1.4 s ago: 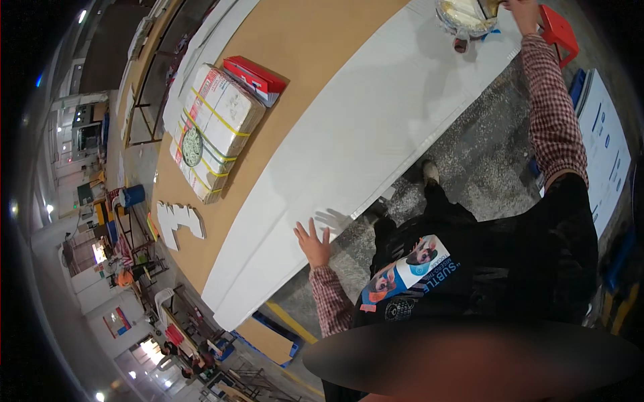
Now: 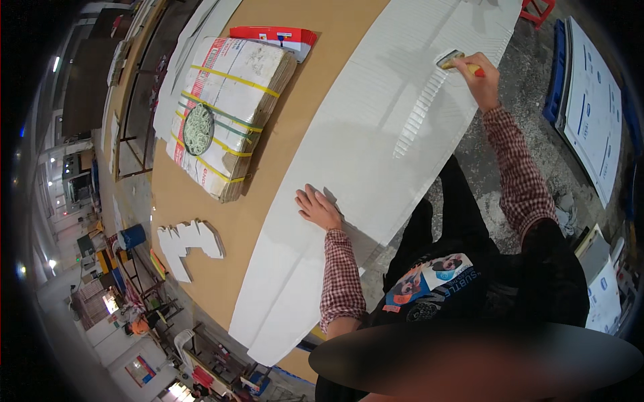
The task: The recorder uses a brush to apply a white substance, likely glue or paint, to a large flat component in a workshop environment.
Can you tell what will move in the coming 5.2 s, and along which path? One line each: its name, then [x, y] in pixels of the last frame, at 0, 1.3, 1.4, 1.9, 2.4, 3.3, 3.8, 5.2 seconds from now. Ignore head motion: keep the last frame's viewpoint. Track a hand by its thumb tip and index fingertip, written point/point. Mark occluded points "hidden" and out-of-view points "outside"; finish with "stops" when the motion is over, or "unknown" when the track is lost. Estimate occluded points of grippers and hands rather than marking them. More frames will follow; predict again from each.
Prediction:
paintbrush with yellow and red handle: [458, 62] [445, 98] [448, 95] [449, 74] [458, 52] [470, 43] [471, 48] [486, 37]
right hand: [458, 60]/[459, 60] [448, 109]/[450, 101] [454, 104]/[455, 95] [454, 88]/[460, 81] [464, 58]/[467, 55] [476, 45]/[480, 48] [476, 41]/[481, 45] [494, 33]/[496, 38]

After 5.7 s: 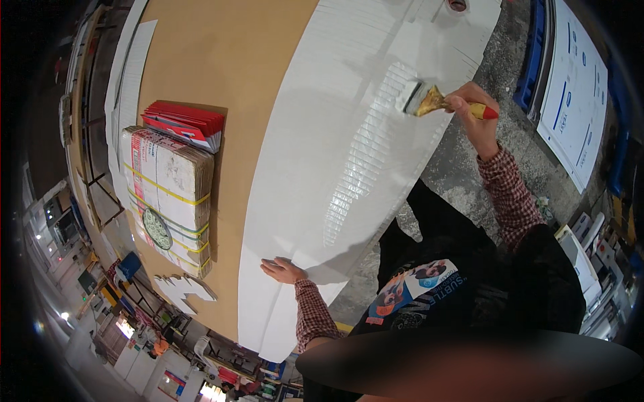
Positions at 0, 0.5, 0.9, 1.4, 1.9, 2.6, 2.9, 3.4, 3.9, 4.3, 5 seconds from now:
paintbrush with yellow and red handle: [437, 102] [447, 109] [453, 103] [462, 88] [437, 136] [417, 142] [431, 134] [433, 147] [411, 159] [401, 142] [404, 194]
right hand: [448, 97]/[452, 100] [460, 104]/[463, 107] [462, 104]/[466, 107] [469, 100]/[473, 100] [446, 138]/[450, 134] [425, 146]/[430, 142] [437, 154]/[441, 150] [443, 137]/[448, 138] [417, 158]/[423, 155] [410, 142]/[414, 139] [416, 187]/[419, 183]

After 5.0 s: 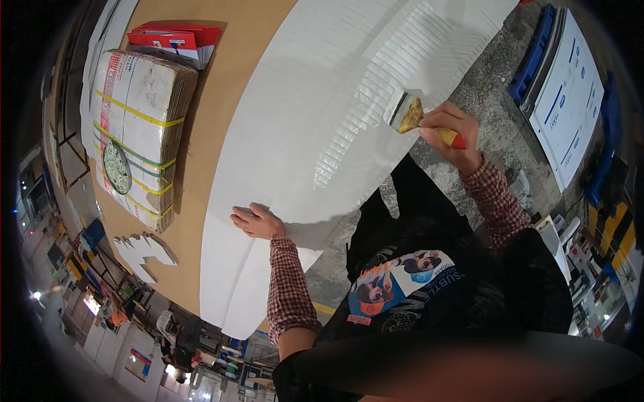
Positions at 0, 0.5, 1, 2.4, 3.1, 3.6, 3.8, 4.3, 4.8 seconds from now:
paintbrush with yellow and red handle: [416, 118] [437, 70] [415, 111] [352, 156] [418, 107] [394, 128] [377, 143] [376, 166] [389, 162]
right hand: [430, 110]/[433, 107] [437, 89]/[443, 86] [414, 138]/[420, 133] [359, 163]/[362, 156] [445, 125]/[438, 116] [413, 133]/[411, 135] [383, 150]/[385, 149] [384, 167]/[388, 164] [398, 165]/[403, 160]

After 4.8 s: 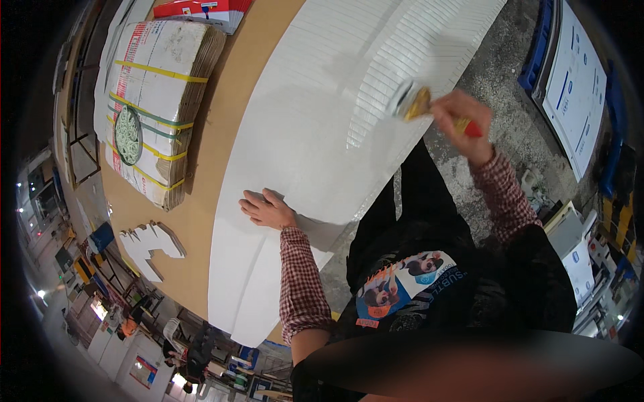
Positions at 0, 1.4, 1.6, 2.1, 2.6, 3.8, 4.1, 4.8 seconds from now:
paintbrush with yellow and red handle: [422, 105] [355, 150] [377, 119] [402, 123] [392, 159] [458, 34] [490, 10] [495, 10]
right hand: [431, 106]/[435, 103] [366, 156]/[371, 151] [390, 131]/[391, 128] [402, 154]/[407, 150] [397, 169]/[407, 163] [463, 42]/[466, 39] [498, 22]/[500, 25] [505, 18]/[506, 22]

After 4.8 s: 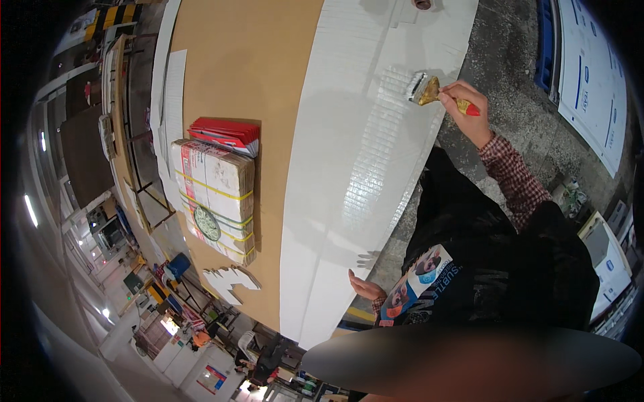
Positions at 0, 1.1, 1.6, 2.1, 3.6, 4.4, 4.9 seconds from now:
paintbrush with yellow and red handle: [432, 92] [410, 162] [421, 170] [463, 164] outside outside outside
left hand: [352, 277]/[349, 270] [349, 270]/[347, 257] [337, 201]/[349, 181] [363, 213]/[376, 191] [389, 175]/[389, 168] [372, 193]/[386, 183] [375, 65]/[369, 58]
right hand: [443, 97]/[447, 99] [410, 166]/[413, 163] [430, 164]/[432, 164] [486, 157]/[478, 159] [540, 5]/outside outside unknown

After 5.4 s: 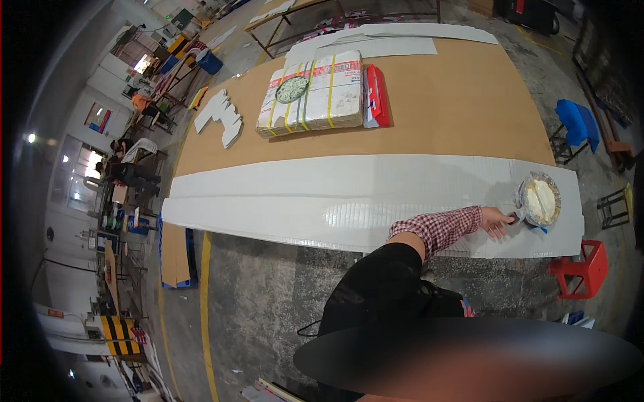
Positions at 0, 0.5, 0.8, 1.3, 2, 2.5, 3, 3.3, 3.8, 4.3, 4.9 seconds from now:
paintbrush with yellow and red handle: [559, 313] [567, 314] [569, 269] [554, 182] [235, 187] [238, 168] [254, 193] [248, 199] [217, 177] [191, 155] [190, 153]
plastic-lined glue pot with handle: [538, 199] [540, 200] [546, 195] [415, 193] [193, 269] [173, 227] [184, 174] [192, 164] [186, 162] stops
left hand: [513, 220]/[506, 226] [527, 216]/[523, 220] [533, 220]/[532, 219] [413, 242]/[416, 234] [228, 293]/[230, 290] [197, 249]/[200, 248] [197, 192]/[197, 195] [199, 184]/[201, 185] [192, 175]/[189, 169] [180, 208]/[181, 204] [173, 227]/[177, 224]
right hand: [556, 367]/[553, 359] [561, 358]/[559, 349] [566, 346]/[563, 339] [568, 226]/[564, 219] [249, 183]/[245, 181] [247, 169]/[243, 168] [257, 209]/[258, 200] [248, 212]/[250, 204] [214, 181]/[218, 177] [189, 148]/[194, 147] [186, 146]/[191, 145]

